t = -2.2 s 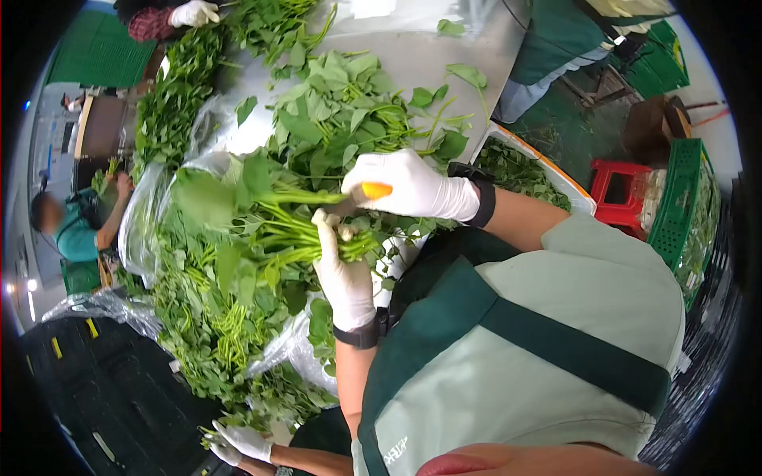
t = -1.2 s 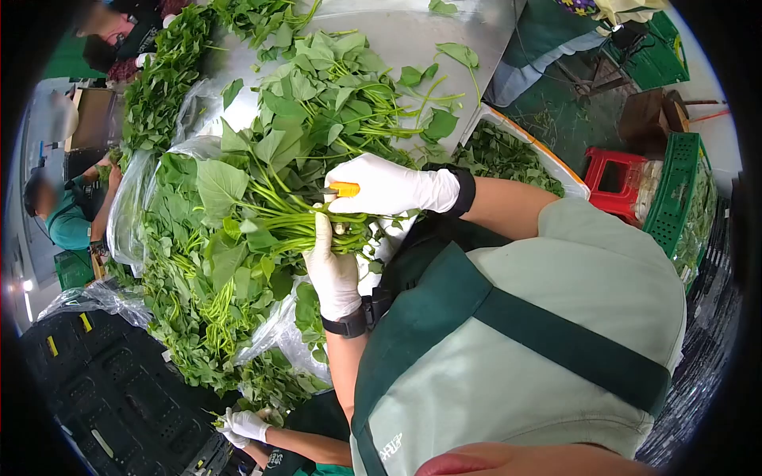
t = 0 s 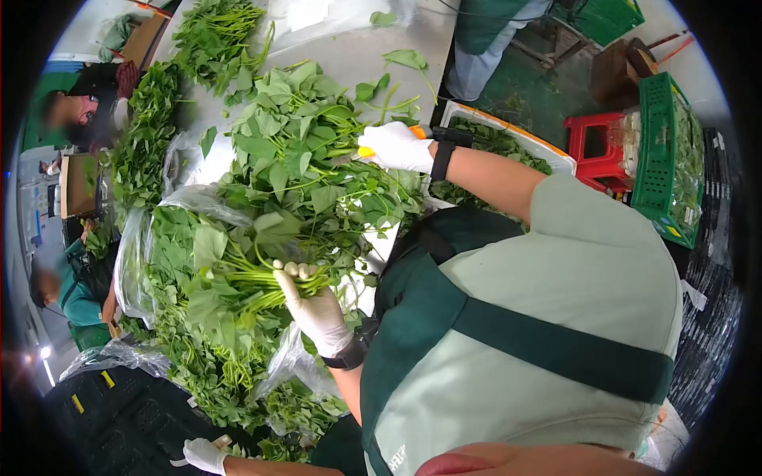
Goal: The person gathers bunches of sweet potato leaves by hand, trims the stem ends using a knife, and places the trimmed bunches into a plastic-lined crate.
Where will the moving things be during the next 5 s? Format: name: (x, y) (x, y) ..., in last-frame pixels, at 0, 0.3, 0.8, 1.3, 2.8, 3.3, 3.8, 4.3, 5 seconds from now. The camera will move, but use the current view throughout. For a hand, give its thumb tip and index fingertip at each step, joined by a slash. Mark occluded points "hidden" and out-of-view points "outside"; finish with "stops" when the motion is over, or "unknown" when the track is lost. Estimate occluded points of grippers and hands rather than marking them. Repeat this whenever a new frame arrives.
orange-handled knife: (371, 150) (373, 126) (359, 180) (354, 201) (318, 166) (294, 172) (321, 227) (339, 222) (364, 95)
bunch of sweet potato leaves: (248, 276) (248, 275) (250, 265) (251, 261) (222, 306) (242, 299) (256, 242) (244, 243) (239, 279)
left hand: (275, 276)/(280, 265) (277, 272)/(286, 270) (289, 254)/(297, 244) (302, 254)/(303, 245) (252, 306)/(256, 291) (279, 295)/(280, 282) (296, 246)/(304, 226) (292, 256)/(293, 239) (285, 269)/(289, 257)
right hand: (368, 156)/(368, 147) (355, 143)/(360, 148) (354, 194)/(345, 181) (343, 221)/(351, 221) (314, 176)/(315, 170) (276, 189)/(291, 191) (316, 247)/(326, 235) (332, 237)/(346, 233) (337, 104)/(338, 103)

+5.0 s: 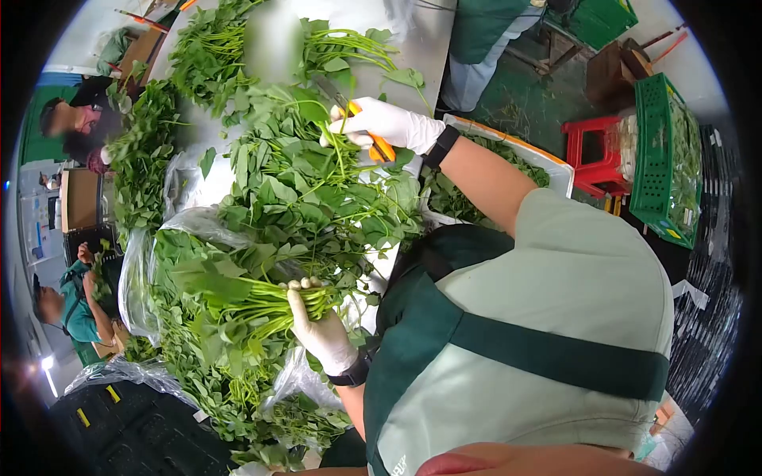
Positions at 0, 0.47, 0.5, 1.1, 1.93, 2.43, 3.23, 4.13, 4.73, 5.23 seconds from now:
orange-handled knife: (360, 121) (326, 225) (326, 227) (335, 244) (368, 186) (374, 209) (330, 195) (382, 107) (352, 103) (358, 156)
bunch of sweet potato leaves: (244, 307) (258, 263) (259, 264) (252, 270) (237, 275) (223, 286) (210, 318) (241, 307) (238, 314) (242, 297)
left hand: (288, 296)/(292, 284) (318, 255)/(293, 240) (316, 256)/(296, 242) (304, 258)/(292, 250) (304, 263)/(288, 251) (288, 278)/(277, 268) (280, 300)/(271, 289) (294, 301)/(294, 286) (308, 305)/(294, 290) (318, 288)/(296, 260)
right hand: (333, 131)/(335, 130) (319, 245)/(320, 234) (319, 247)/(321, 235) (333, 260)/(333, 245) (364, 200)/(362, 191) (375, 220)/(370, 207) (326, 205)/(329, 197) (373, 117)/(384, 113) (328, 109)/(331, 114) (353, 178)/(330, 166)

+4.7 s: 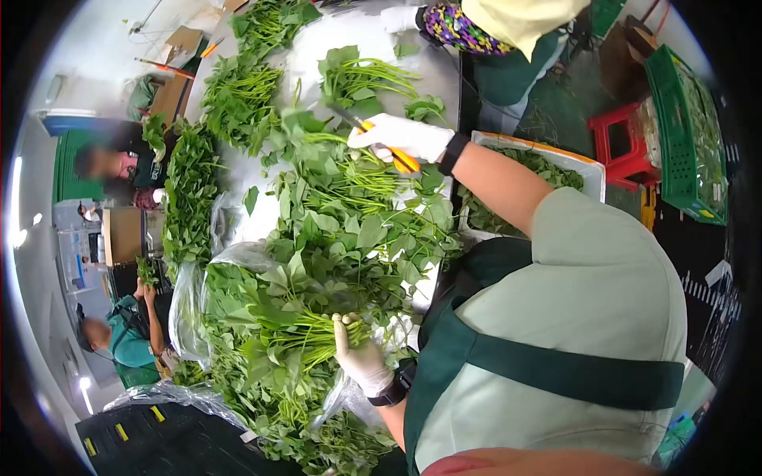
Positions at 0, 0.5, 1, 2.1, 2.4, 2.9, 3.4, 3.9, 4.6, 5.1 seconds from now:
orange-handled knife: (376, 137) (389, 186) (393, 233) (400, 160) (386, 209) (398, 210) (426, 178) (433, 160) (427, 186) (407, 216)
bunch of sweet potato leaves: (288, 336) (291, 320) (296, 312) (297, 322) (299, 308) (282, 332) (293, 313) (293, 318) (293, 319) (297, 307)
left hand: (353, 325)/(340, 313) (362, 309)/(340, 285) (361, 301)/(335, 278) (360, 314)/(333, 296) (364, 290)/(341, 273) (349, 314)/(322, 301) (352, 305)/(340, 292) (359, 311)/(340, 295) (360, 316)/(337, 298) (365, 305)/(345, 289)
right hand: (355, 145)/(359, 149) (387, 206)/(365, 197) (388, 245)/(378, 238) (377, 168)/(374, 175) (367, 233)/(363, 231) (397, 222)/(409, 214) (405, 189)/(408, 199) (410, 168)/(413, 177) (401, 183)/(393, 201) (386, 232)/(373, 235)

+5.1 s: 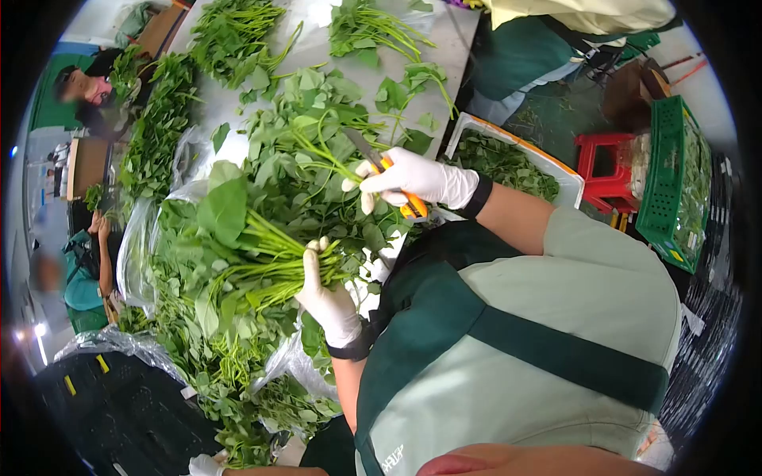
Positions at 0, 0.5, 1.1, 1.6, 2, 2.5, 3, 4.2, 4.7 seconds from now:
orange-handled knife: (391, 174) (347, 259) (375, 204) (353, 248) (352, 129) (417, 134) (422, 198) (389, 119) (388, 111)
bunch of sweet potato leaves: (252, 256) (253, 261) (252, 263) (257, 247) (245, 262) (251, 252) (250, 254) (243, 291) (239, 289)
left hand: (326, 264)/(307, 243) (314, 259)/(313, 247) (333, 265)/(306, 247) (307, 258)/(313, 242) (320, 271)/(299, 250) (319, 271)/(299, 250) (312, 275)/(289, 252) (308, 293)/(293, 282) (310, 291)/(288, 275)
right hand: (366, 186)/(350, 189) (345, 259)/(325, 246) (350, 202)/(353, 210) (353, 257)/(345, 241) (350, 154)/(348, 124) (412, 146)/(405, 127) (421, 200)/(412, 191) (382, 120)/(390, 119) (374, 119)/(379, 124)

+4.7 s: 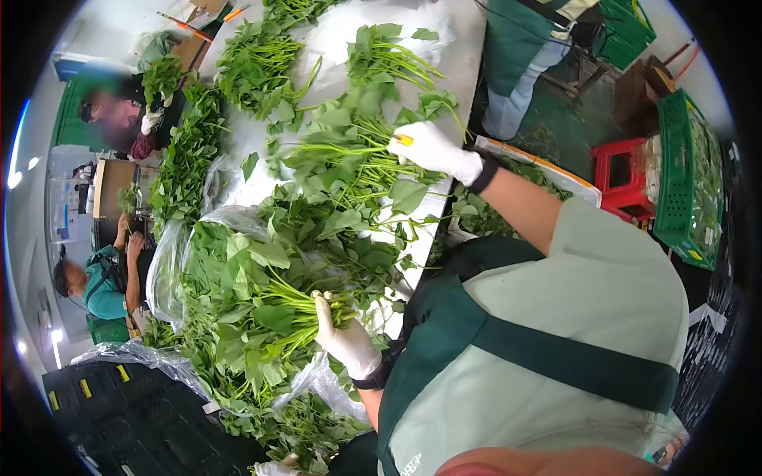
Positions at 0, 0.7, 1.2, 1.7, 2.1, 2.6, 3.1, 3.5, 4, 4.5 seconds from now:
orange-handled knife: (404, 139) (373, 243) (401, 237) (380, 228) (423, 232) (401, 160) (408, 175) (377, 234) (403, 215) (399, 264)
bunch of sweet potato leaves: (269, 303) (273, 290) (261, 307) (268, 293) (270, 287) (274, 289) (273, 279) (282, 271) (265, 285) (263, 313)
left hand: (337, 307)/(316, 291) (338, 288)/(314, 275) (337, 299)/(303, 277) (326, 287)/(320, 276) (335, 294)/(326, 282) (342, 301)/(322, 283) (340, 278)/(328, 265) (355, 272)/(332, 255) (305, 296)/(304, 282) (306, 310)/(305, 296)
right hand: (392, 147)/(397, 152) (367, 264)/(359, 251) (407, 248)/(406, 246) (373, 239)/(369, 229) (416, 233)/(395, 227) (397, 172)/(402, 167) (383, 194)/(384, 196) (369, 249)/(368, 240) (398, 222)/(397, 214) (393, 275)/(381, 273)

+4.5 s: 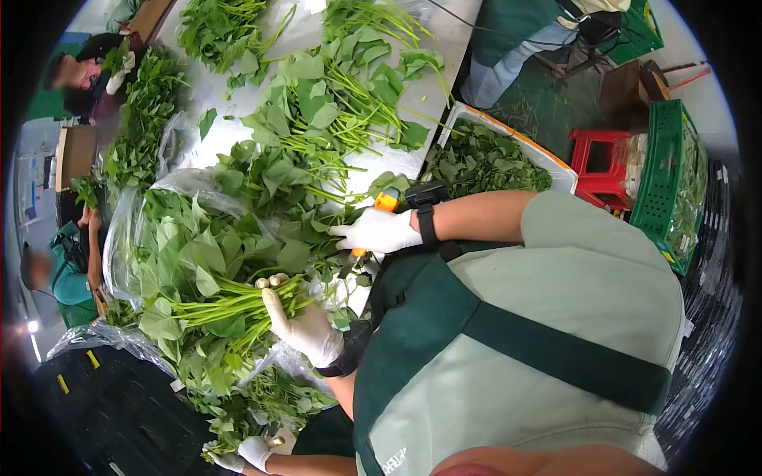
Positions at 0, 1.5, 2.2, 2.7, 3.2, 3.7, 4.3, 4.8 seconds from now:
orange-handled knife: (366, 236) (338, 177) (348, 194) (324, 168) (313, 154) (313, 207) (306, 223) (305, 222)
bunch of sweet potato leaves: (217, 300) (217, 290) (216, 287) (222, 281) (219, 268) (223, 258) stops
left hand: (264, 295)/(263, 277) (271, 277)/(269, 260) (263, 287)/(261, 272) (273, 284)/(272, 267) (270, 254)/(264, 237) (307, 257)/(267, 242) (304, 252)/(270, 235) (299, 252)/(277, 239)
right hand: (359, 248)/(345, 244) (314, 204)/(314, 208) (341, 191)/(338, 191) (327, 173)/(331, 170) (290, 172)/(292, 172) (308, 230)/(312, 225) (304, 237)/(300, 222) (290, 243)/(287, 229)

